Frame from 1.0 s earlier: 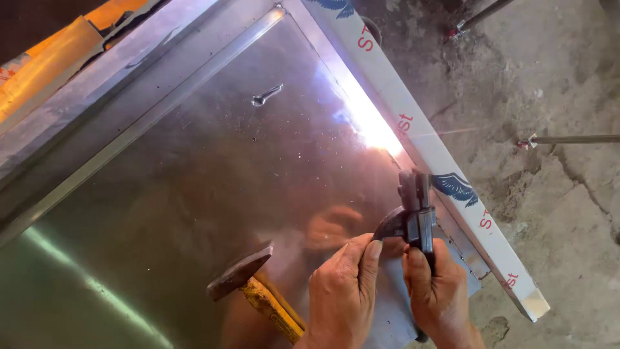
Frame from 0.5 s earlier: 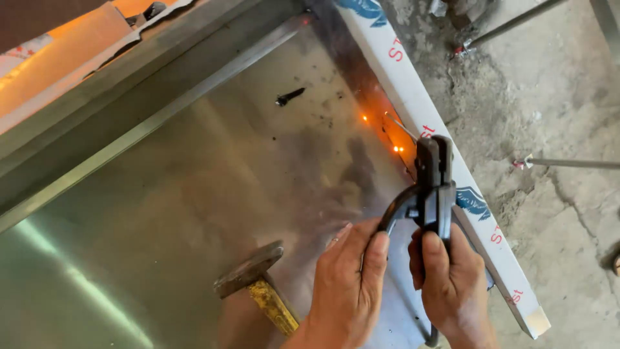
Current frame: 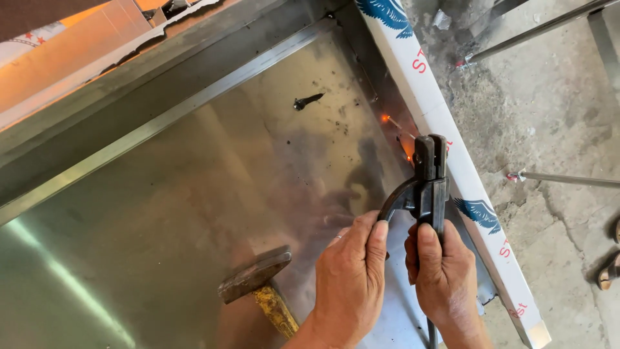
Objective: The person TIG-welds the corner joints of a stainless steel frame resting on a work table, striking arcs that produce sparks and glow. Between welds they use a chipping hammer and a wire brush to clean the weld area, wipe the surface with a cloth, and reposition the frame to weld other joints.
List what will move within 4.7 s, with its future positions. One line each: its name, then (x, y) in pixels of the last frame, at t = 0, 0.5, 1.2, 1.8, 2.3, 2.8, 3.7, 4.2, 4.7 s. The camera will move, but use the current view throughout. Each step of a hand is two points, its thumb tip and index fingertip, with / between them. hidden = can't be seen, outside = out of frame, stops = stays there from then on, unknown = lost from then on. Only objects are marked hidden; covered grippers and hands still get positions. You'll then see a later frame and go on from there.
black welding electrode holder: (429, 194) (430, 193) (432, 156) (425, 150) (427, 152) (419, 121) (414, 118) (494, 151) (524, 247)
left hand: (384, 226)/(384, 217) (386, 236)/(390, 222) (383, 194)/(381, 186) (378, 184)/(375, 183) (376, 184)/(376, 181) (368, 163)/(369, 156) (364, 160)/(367, 157) (354, 59)/(335, 59) outside
right hand: (425, 226)/(415, 244) (427, 224)/(410, 240) (432, 191)/(418, 209) (428, 183)/(414, 205) (429, 185)/(413, 203) (423, 155)/(408, 179) (414, 149)/(401, 178) (494, 193)/(458, 208) (528, 276)/(495, 272)

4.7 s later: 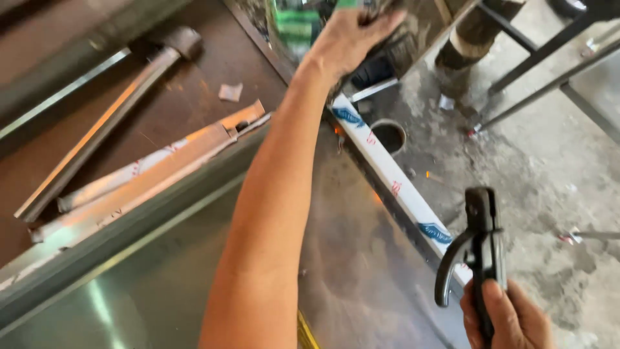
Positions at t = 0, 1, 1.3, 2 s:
black welding electrode holder: (485, 252) hidden hidden (320, 197)
metal locking pliers: (376, 19) (230, 305) stops
left hand: (397, 13)/(382, 18) (294, 273)/(268, 274) (304, 251)/(286, 242) (306, 221)/(311, 217)

